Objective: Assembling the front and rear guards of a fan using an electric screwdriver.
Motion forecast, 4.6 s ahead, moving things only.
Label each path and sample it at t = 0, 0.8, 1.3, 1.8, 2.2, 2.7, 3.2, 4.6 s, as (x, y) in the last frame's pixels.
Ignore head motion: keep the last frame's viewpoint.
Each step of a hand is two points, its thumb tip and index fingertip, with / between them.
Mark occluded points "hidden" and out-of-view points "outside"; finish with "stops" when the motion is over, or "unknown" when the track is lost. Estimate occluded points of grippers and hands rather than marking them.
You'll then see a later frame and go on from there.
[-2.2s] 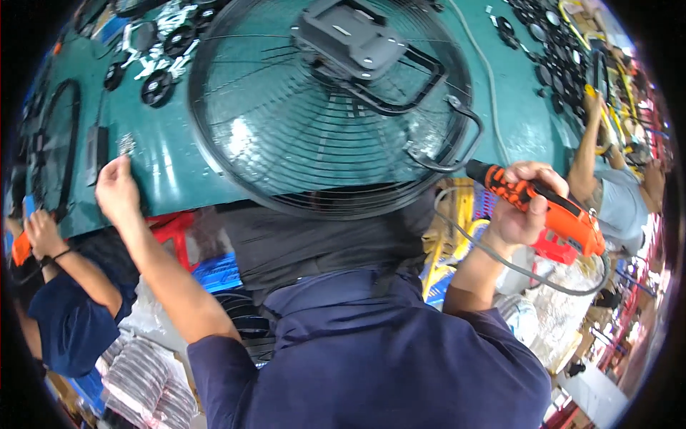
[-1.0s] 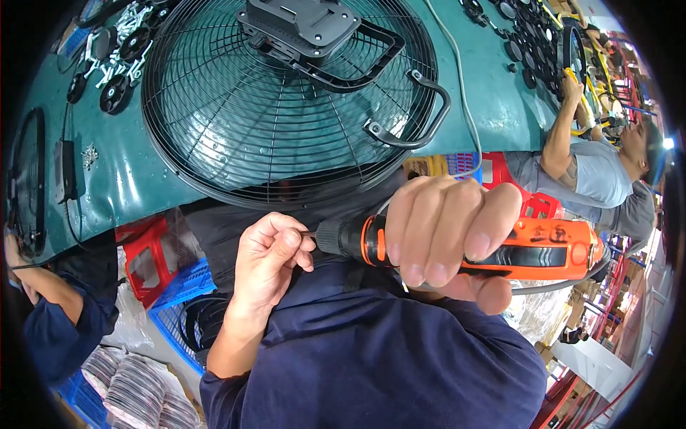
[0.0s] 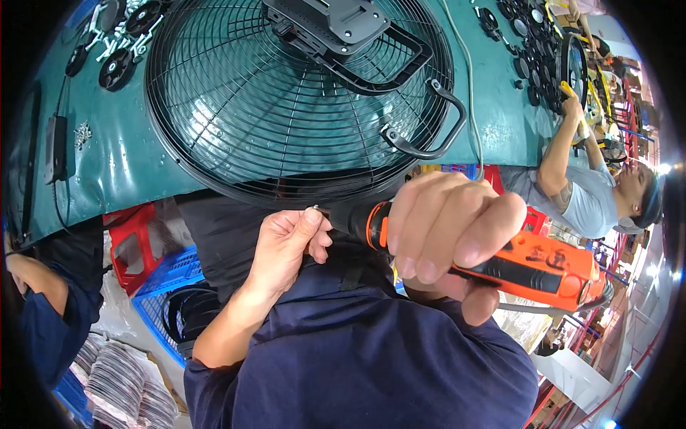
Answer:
orange electric screwdriver: (477, 249) (439, 256) (432, 258) (444, 298) (437, 292) (496, 211) (481, 204) (544, 238)
black fan guard assembly with motor: (298, 77) (286, 85) (291, 80) (295, 73) (299, 73) (295, 73) (300, 111) (304, 76)
left hand: (313, 210)/(327, 228) (304, 209)/(313, 198) (308, 206)/(317, 196) (306, 201)/(316, 196) (301, 197)/(310, 188) (230, 188)/(267, 184) (220, 239)/(258, 222) (105, 218)/(102, 206)
right hand: (476, 327)/(473, 266) (367, 323)/(374, 257) (380, 314)/(388, 268) (351, 328)/(368, 293) (390, 353)/(381, 318) (518, 251)/(481, 215) (465, 207)/(461, 175) (559, 279)/(561, 233)

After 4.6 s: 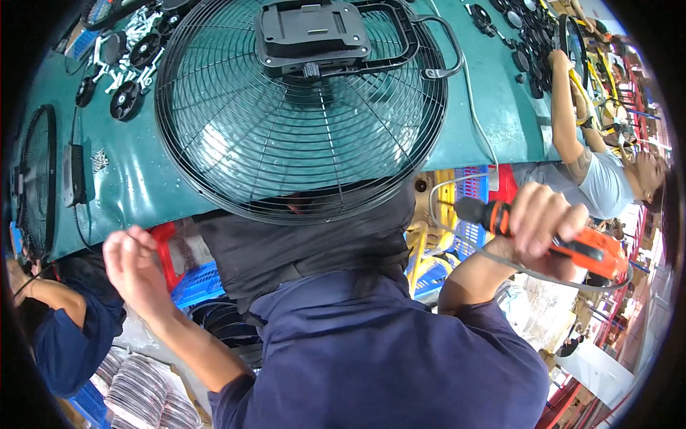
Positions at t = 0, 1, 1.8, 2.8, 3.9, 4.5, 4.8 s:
orange electric screwdriver: (544, 234) (470, 267) (468, 261) (459, 251) (447, 251) (479, 209) (468, 137)
black fan guard assembly with motor: (301, 94) (301, 94) (301, 94) (301, 94) (287, 95) (301, 136) (291, 104)
small silver screw: (126, 233) (315, 249) (313, 249) (319, 221) (287, 237) hidden hidden
left hand: (126, 241)/(123, 230) (300, 241)/(314, 243) (301, 248)/(319, 242) (314, 223)/(331, 234) (317, 219)/(327, 209) (277, 267)/(308, 252) (300, 229)/(323, 217)
right hand: (564, 274)/(561, 226) (505, 329)/(489, 275) (505, 329)/(486, 267) (402, 337)/(389, 251) (421, 326)/(408, 290) (461, 208)/(460, 191) (465, 126)/(447, 120)

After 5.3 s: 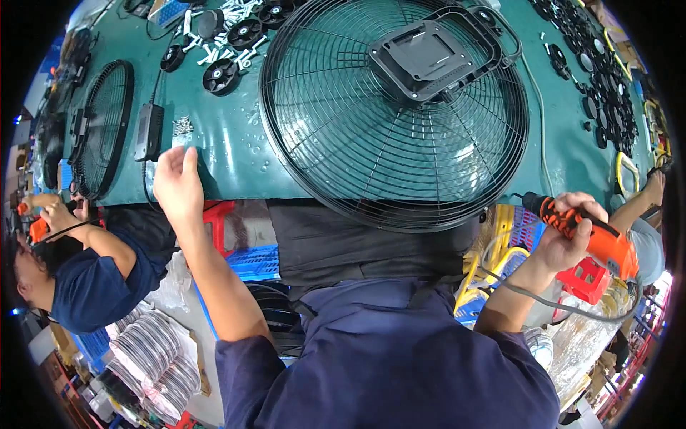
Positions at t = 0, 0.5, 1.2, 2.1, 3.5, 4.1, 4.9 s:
orange electric screwdriver: (584, 231) (581, 230) (522, 294) (518, 279) (472, 290) (482, 289) (574, 152)
black fan guard assembly with motor: (394, 107) (394, 107) (394, 107) (394, 107) (385, 114) (393, 109) (407, 101)
small silver screw: hidden (188, 119) (370, 246) (369, 252) (392, 226) (396, 224) (376, 226)
left hand: (189, 148)/(179, 147) (183, 122)/(185, 127) (361, 234)/(372, 251) (366, 248)/(380, 247) (372, 218)/(386, 215) (377, 220)/(388, 216) (359, 226)/(377, 217)
right hand: (587, 227)/(588, 202) (570, 213)/(580, 196) (553, 357)/(547, 303) (545, 339)/(534, 285) (424, 315)/(447, 284) (413, 329)/(428, 303) (561, 143)/(571, 143)

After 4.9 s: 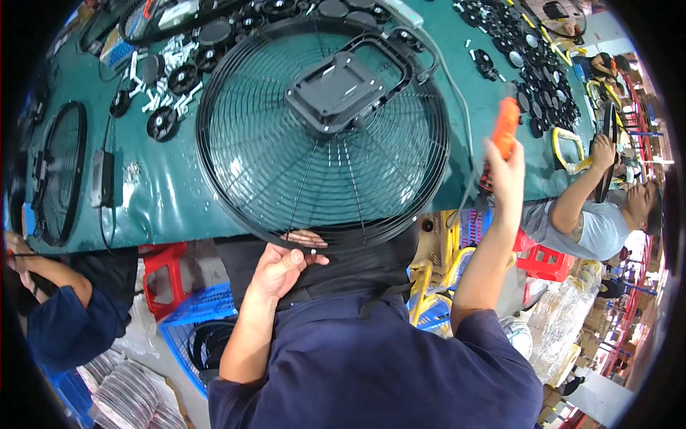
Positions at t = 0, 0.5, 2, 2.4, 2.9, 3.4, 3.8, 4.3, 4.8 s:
orange electric screwdriver: (501, 145) (474, 136) stops
black fan guard assembly with motor: (323, 131) (335, 143) (499, 66) (505, 56) (496, 51) stops
black fan guard assembly with motor: (177, 13) (177, 13) (177, 13) (177, 13) (177, 13) outside outside outside (526, 37)
left hand: (297, 254)/(313, 243) (278, 279)/(296, 263) (309, 182)/(297, 185) (304, 186)/(302, 190) (317, 182)/(312, 179) (295, 162)/(296, 162) (286, 158)/(287, 160) (273, 153)/(276, 158) (272, 154)/(275, 161)
right hand: (486, 140)/(497, 137) (333, 160)/(358, 85) (501, 53)/(527, 54) (491, 13)/(514, 7) (352, 58)/(345, 33) (213, 20)/outside (193, 17)/outside (443, 17)/outside (488, 66)/(500, 51)

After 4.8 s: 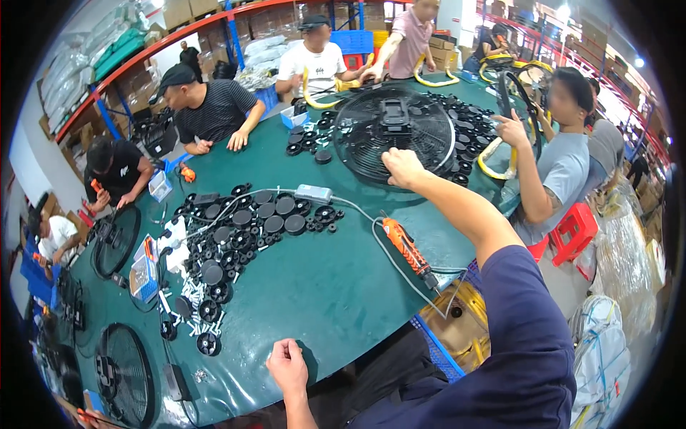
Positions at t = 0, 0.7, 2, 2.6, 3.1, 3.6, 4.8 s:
black fan guard assembly with motor: (393, 134) (375, 150) (375, 150) (375, 150) (375, 150) (375, 150) hidden
black plastic ring: hidden hidden outside outside (262, 370) (315, 346) (333, 329)
left hand: (290, 341)/(294, 345) (299, 345)/(301, 346) outside outside (338, 414)/(329, 416) (275, 414)/(255, 406) (252, 405)/(229, 370)
right hand: (392, 180)/(390, 161) (353, 202)/(347, 182) (313, 331)/(317, 328) (283, 412)/(257, 393) (332, 326)/(313, 292) (389, 279)/(384, 262) (428, 217)/(405, 224)

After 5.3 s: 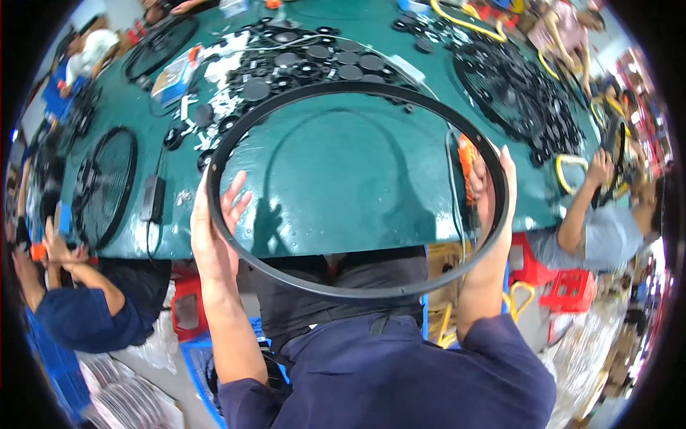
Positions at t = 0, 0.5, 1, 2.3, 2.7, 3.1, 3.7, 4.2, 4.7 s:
black plastic ring: (357, 190) (374, 190) (370, 194) (343, 124) (364, 142) (363, 148) (341, 200) (335, 214) (337, 209)
left hand: (198, 193)/(215, 165) (204, 175)/(232, 158) (201, 190)/(223, 174) (145, 127)/(154, 105) (174, 96)/(196, 110) (185, 103)/(205, 116) (216, 208)/(214, 184) (237, 214)/(233, 211) (207, 187)/(204, 183)
right hand: (505, 148)/(478, 139) (504, 156)/(478, 161) (490, 158)/(473, 166) (510, 146)/(500, 116) (466, 84)/(455, 90) (463, 93)/(453, 97) (443, 141)/(434, 130) (417, 171)/(417, 155) (440, 159)/(429, 151)

